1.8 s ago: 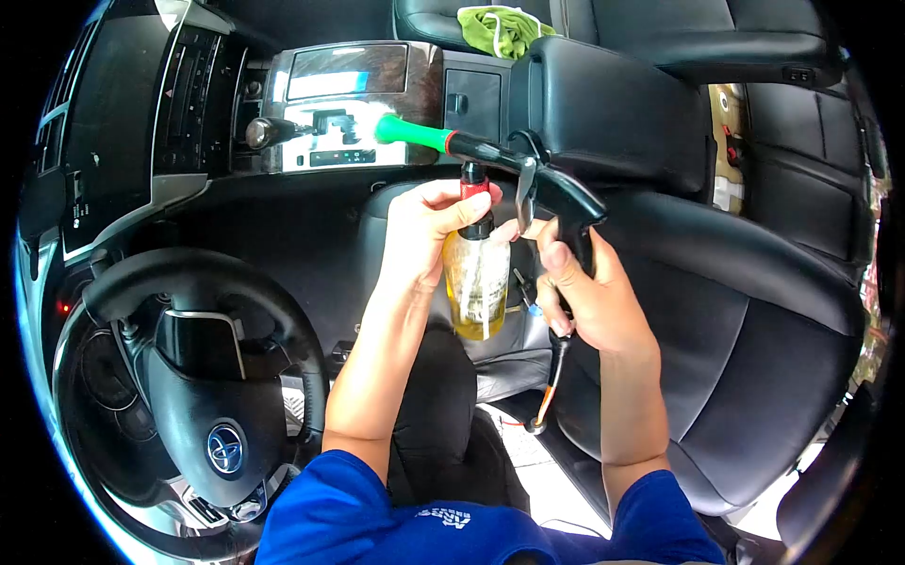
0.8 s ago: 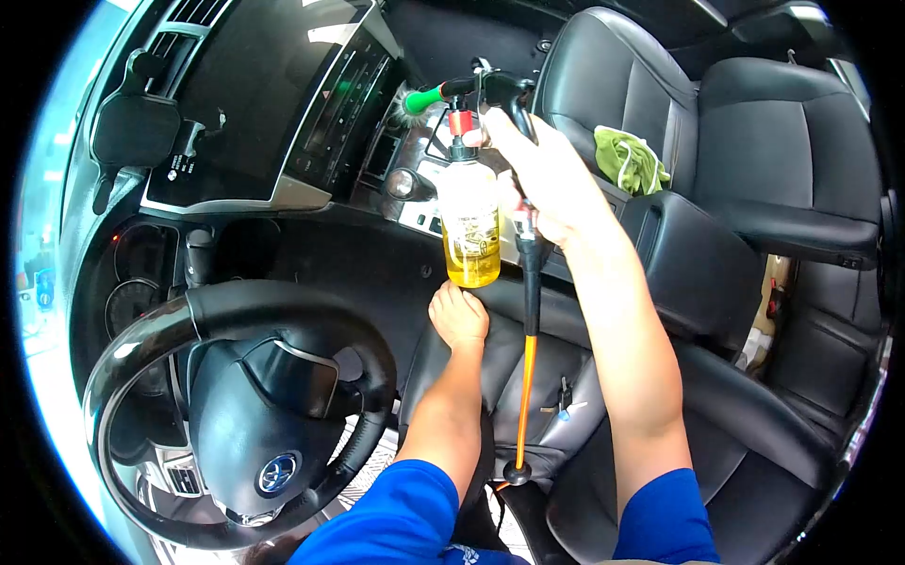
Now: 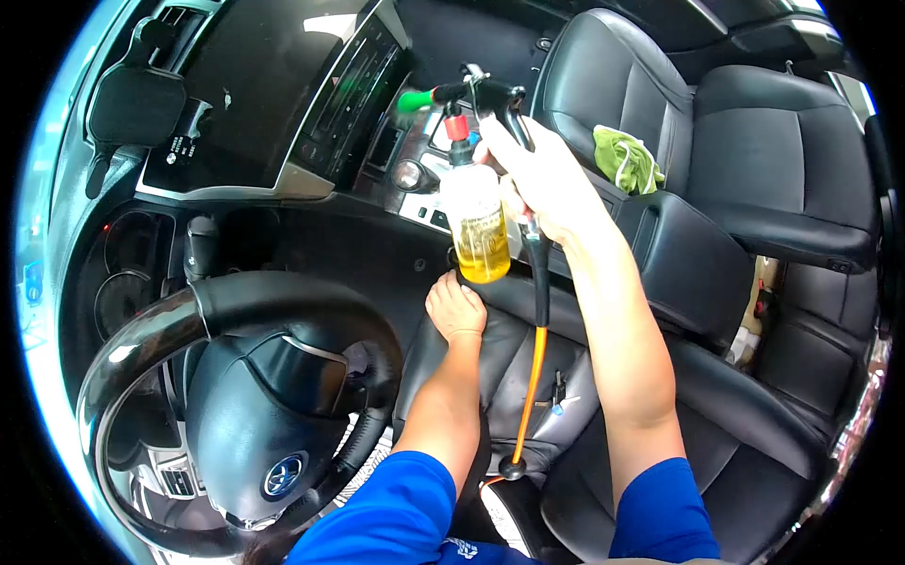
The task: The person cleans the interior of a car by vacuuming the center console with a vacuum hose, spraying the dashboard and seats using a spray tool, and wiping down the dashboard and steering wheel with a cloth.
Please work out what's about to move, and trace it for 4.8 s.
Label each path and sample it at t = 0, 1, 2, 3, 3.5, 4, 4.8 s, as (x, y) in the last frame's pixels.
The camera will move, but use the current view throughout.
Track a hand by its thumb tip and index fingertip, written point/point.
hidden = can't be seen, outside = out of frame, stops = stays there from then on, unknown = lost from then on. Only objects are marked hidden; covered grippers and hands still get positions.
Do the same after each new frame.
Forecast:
spray gun with green brush nozzle and bottle: (458, 133) (427, 248) (407, 246) (403, 262) (570, 382) (601, 399) (595, 449)
left hand: (464, 287)/(452, 272) (457, 288)/(463, 270) (435, 287)/(449, 271) (442, 291)/(455, 281) (465, 319)/(477, 306) (593, 385)/(592, 371) (591, 379)/(597, 350)
right hand: (489, 121)/(487, 154) (437, 301)/(452, 297) (400, 308)/(419, 288) (396, 318)/(422, 303) (611, 428)/(589, 422) (655, 443)/(633, 450) (650, 494)/(621, 500)

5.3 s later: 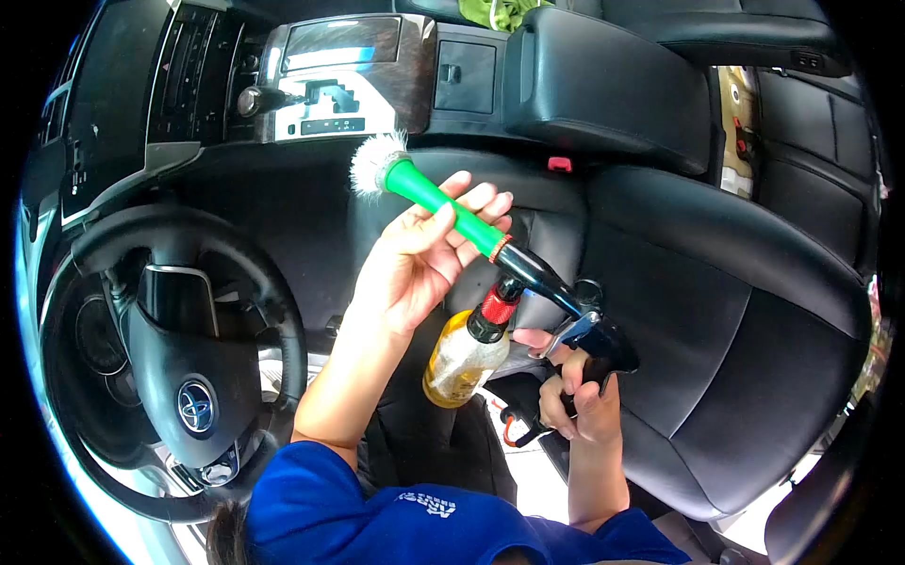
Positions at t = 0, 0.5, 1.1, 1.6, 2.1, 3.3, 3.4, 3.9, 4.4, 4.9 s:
spray gun with green brush nozzle and bottle: (496, 308) (473, 336) (488, 333) (484, 318) (461, 305) (227, 162) (223, 168) (227, 167) (233, 133) (220, 171)
left hand: (431, 193)/(468, 183) (366, 184)/(375, 236) (413, 231)/(432, 193) (440, 228)/(446, 191) (411, 220)/(425, 182) (361, 210)/(343, 199) (363, 210)/(344, 199) (369, 212)/(348, 200) (376, 213)/(352, 200) (381, 210)/(355, 197)
right hand: (600, 385)/(570, 391) (572, 417)/(552, 423) (569, 406)/(546, 412) (572, 390)/(550, 404) (567, 366)/(537, 380) (225, 189)/(251, 191) (222, 198)/(246, 194) (225, 202)/(247, 191) (227, 189)/(244, 164) (221, 210)/(249, 198)

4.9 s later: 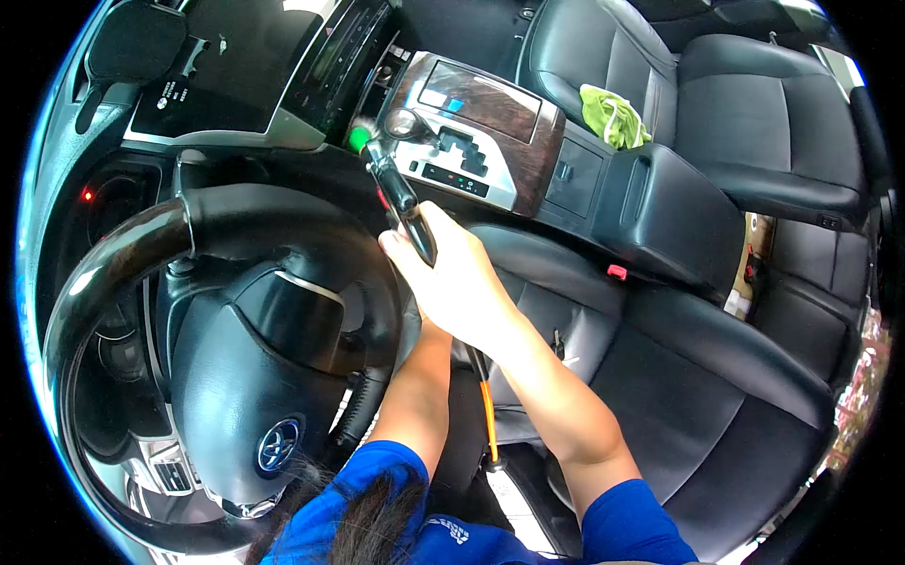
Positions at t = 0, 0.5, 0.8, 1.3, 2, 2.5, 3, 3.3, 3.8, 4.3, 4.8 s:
spray gun with green brush nozzle and bottle: (393, 195) (512, 183) (474, 109) (442, 98) (450, 86) (444, 81) (449, 77) (436, 96) (446, 80) (433, 98) (444, 102)
right hand: (387, 240)/(412, 237) (577, 244)/(555, 233) (497, 112)/(484, 129) (466, 94)/(467, 119) (462, 87)/(460, 99) (451, 79)/(454, 91) (462, 63)/(458, 86) (458, 80)/(464, 108) (441, 80)/(448, 92) (457, 81)/(462, 111) (482, 84)/(477, 114)

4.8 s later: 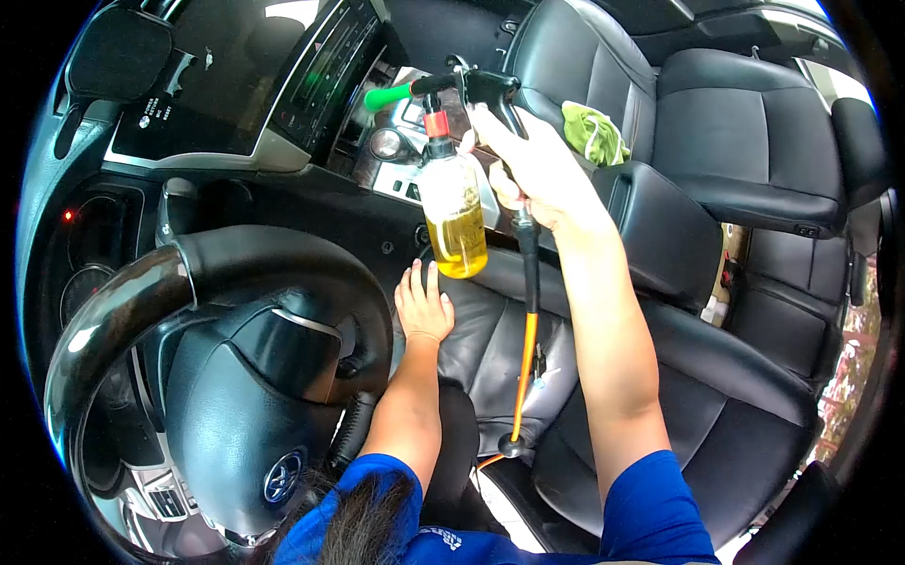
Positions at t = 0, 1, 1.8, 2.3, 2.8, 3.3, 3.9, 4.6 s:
spray gun with green brush nozzle and bottle: (438, 129) (523, 145) (528, 274) (480, 278) (520, 317) (465, 299) (574, 311) (574, 254)
right hand: (478, 112)/(470, 141) (530, 157)/(529, 169) (550, 313)/(551, 299) (489, 325)/(499, 314) (527, 360)/(532, 347) (484, 350)/(488, 337) (574, 352)/(574, 355) (605, 286)/(596, 293)

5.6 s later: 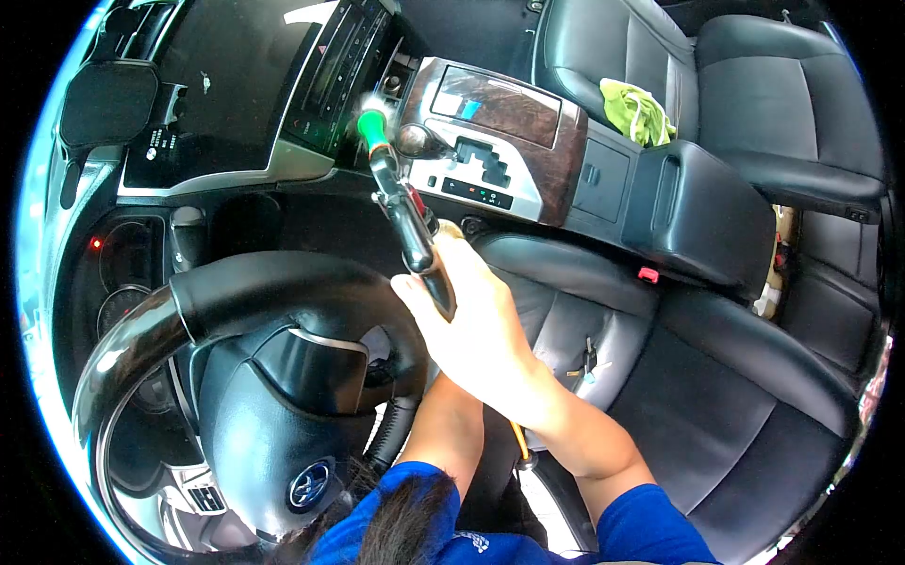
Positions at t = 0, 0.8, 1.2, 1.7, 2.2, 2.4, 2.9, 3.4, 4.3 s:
spray gun with green brush nozzle and bottle: (414, 209) (517, 160) (502, 140) (626, 241) (621, 248) (605, 248) (586, 273) (429, 230) (450, 219)
wood-grain compartment lid: hidden hidden hidden hidden (370, 117) (370, 113) (388, 98) stops
left hand: (477, 285)/(457, 258) (492, 289)/(475, 259) (431, 252)/(413, 232) (394, 168)/(358, 137) (406, 180)/(373, 148) (407, 165)/(363, 133) (430, 201)/(388, 171) (461, 310)/(445, 284) (472, 296)/(449, 276)
right hand: (399, 286)/(421, 269) (560, 212)/(551, 213) (540, 153)/(527, 169) (669, 289)/(655, 288) (693, 328)/(670, 345) (679, 326)/(656, 345) (635, 370)/(632, 365) (417, 297)/(440, 285) (513, 320)/(521, 302)

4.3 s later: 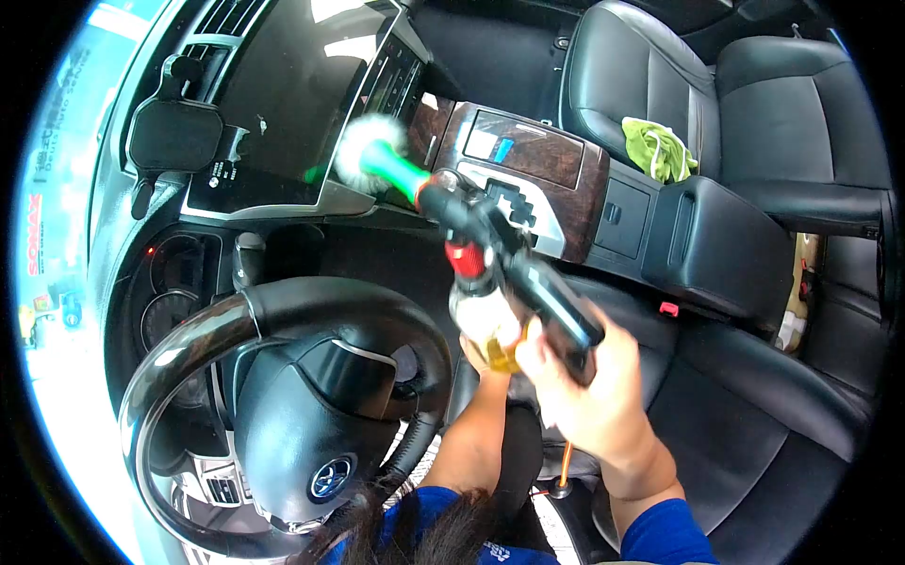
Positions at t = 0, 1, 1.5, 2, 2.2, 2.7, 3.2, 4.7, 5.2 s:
spray gun with green brush nozzle and bottle: (467, 258) (615, 318) (664, 291) (634, 422) (643, 425) (609, 432) (566, 491) (567, 494) (579, 370)
right hand: (513, 341)/(522, 327) (639, 384)/(634, 383) (647, 330)/(653, 332) (639, 466)/(627, 471) (648, 459)/(638, 456) (638, 458)/(624, 462) (587, 513)/(578, 517) (595, 523)/(582, 526) (630, 385)/(615, 394)

